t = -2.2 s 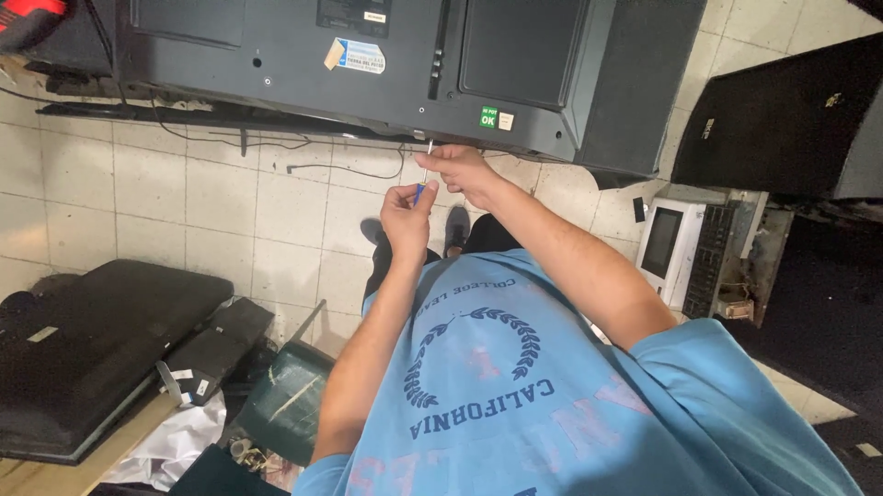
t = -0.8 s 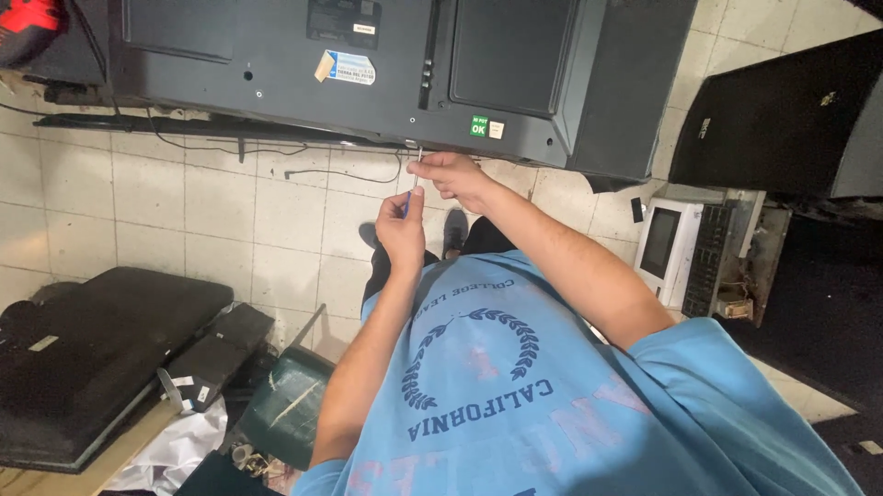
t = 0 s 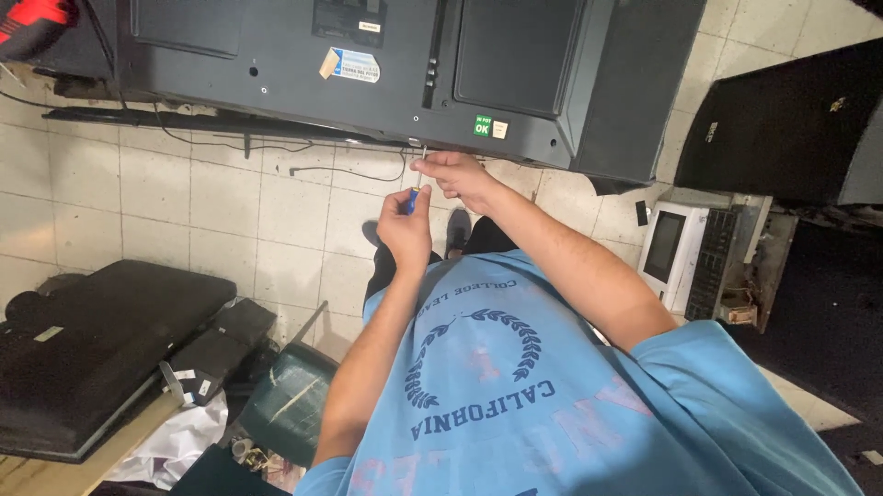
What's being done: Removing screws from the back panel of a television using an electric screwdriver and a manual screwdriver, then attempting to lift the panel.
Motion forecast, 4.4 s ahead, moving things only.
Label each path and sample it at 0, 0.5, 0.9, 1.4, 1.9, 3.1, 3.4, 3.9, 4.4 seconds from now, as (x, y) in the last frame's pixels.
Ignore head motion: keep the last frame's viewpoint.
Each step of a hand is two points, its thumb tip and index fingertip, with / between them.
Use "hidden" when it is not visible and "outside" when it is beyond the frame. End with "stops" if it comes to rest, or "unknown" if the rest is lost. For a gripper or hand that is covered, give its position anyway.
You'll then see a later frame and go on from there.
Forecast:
blue and yellow manual screwdriver: (415, 192) (419, 192) (423, 199) (423, 197) (422, 202) (528, 230) (541, 222) (544, 218) (551, 222)
left hand: (427, 190)/(414, 194) (423, 181)/(423, 182) (410, 179)/(436, 198) (408, 177)/(438, 196) (417, 177)/(429, 198) (531, 215)/(538, 230) (544, 210)/(550, 217) (546, 210)/(553, 216) (548, 200)/(564, 215)
right hand: (413, 161)/(417, 166) (413, 164)/(415, 169) (413, 162)/(411, 170) (414, 154)/(412, 167) (410, 149)/(420, 169) (552, 180)/(555, 205) (568, 177)/(560, 192) (555, 178)/(551, 175) (558, 180)/(551, 178)

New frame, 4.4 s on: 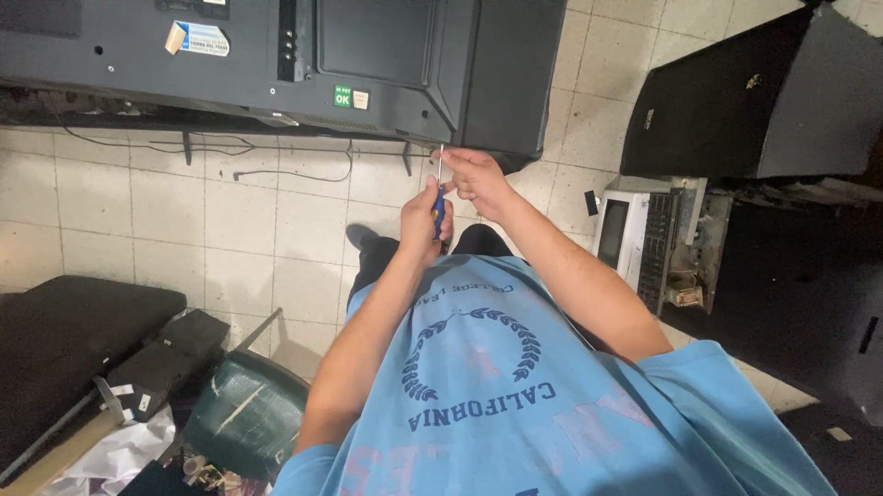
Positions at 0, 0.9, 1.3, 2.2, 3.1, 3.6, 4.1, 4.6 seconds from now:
blue and yellow manual screwdriver: (440, 198) (442, 198) (441, 199) (433, 210) (152, 196) outside outside outside
left hand: (432, 175)/(454, 190) (428, 174)/(459, 191) (436, 180)/(451, 198) (426, 191)/(449, 213) (142, 185)/(174, 208) outside outside outside
right hand: (441, 155)/(438, 155) (431, 160)/(436, 171) (433, 158)/(442, 171) (436, 148)/(429, 159) (43, 7)/(76, 16) unknown

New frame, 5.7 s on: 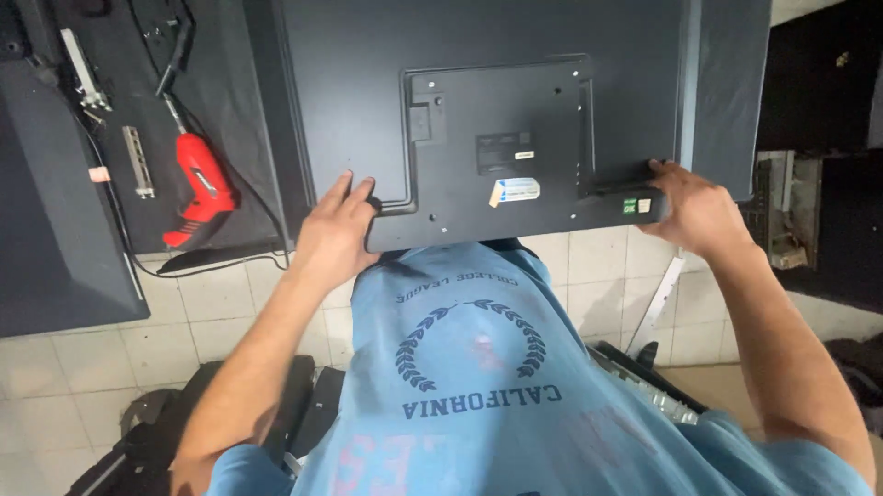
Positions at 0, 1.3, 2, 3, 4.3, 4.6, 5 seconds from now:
black plastic TV back cover with stickers: (506, 168) (487, 170) (517, 171) (498, 182) (488, 182) (489, 180) (494, 172)
left hand: (379, 255)/(366, 219) (634, 243)/(664, 185) (634, 233)/(642, 189) (638, 238)/(641, 206) (626, 228)/(631, 210) (629, 215)/(637, 199) (649, 204)/(643, 194)
right hand: (644, 227)/(654, 176) (646, 218)/(667, 184) (669, 152)/(679, 109) (677, 146)/(675, 107) (676, 146)/(669, 107) (676, 147)/(669, 108) (662, 150)/(663, 109)

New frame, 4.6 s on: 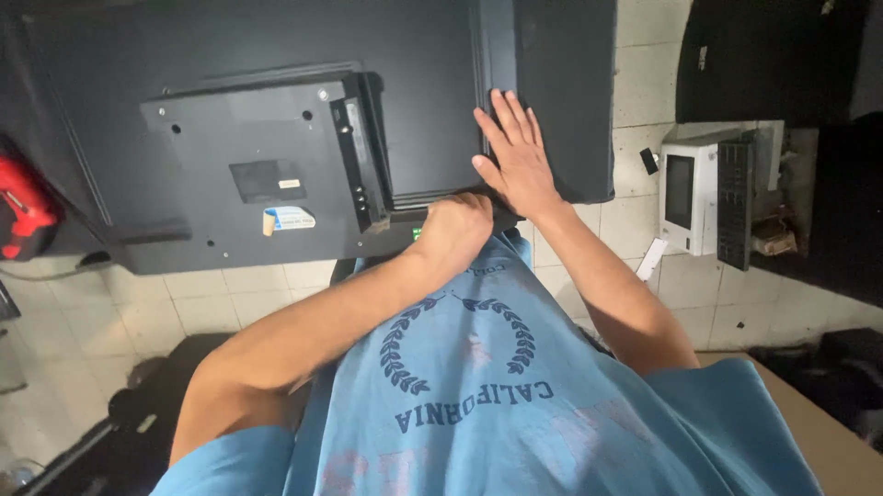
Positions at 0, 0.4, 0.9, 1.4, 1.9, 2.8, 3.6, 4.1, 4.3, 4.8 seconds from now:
black plastic TV back cover with stickers: (276, 196) (280, 188) (264, 184) (261, 188) (262, 194) (208, 188) (228, 203) (272, 195) (294, 193) (224, 199)
left hand: (463, 225)/(467, 208) (474, 214)/(467, 203) (341, 237)/(298, 195) (223, 274)/(199, 231) (217, 278)/(197, 232) (110, 200)/(78, 195) (137, 182)/(65, 135) (140, 158)/(80, 98) (129, 159)/(81, 96) (123, 162)/(73, 98)
right hand: (475, 156)/(476, 110) (474, 157)/(478, 110) (460, 173)/(468, 126) (322, 104)/(341, 53) (318, 100)/(345, 69) (170, 270)/(130, 225) (141, 272)/(137, 229) (183, 236)/(185, 238) (182, 238)/(186, 235) (146, 254)/(142, 251)

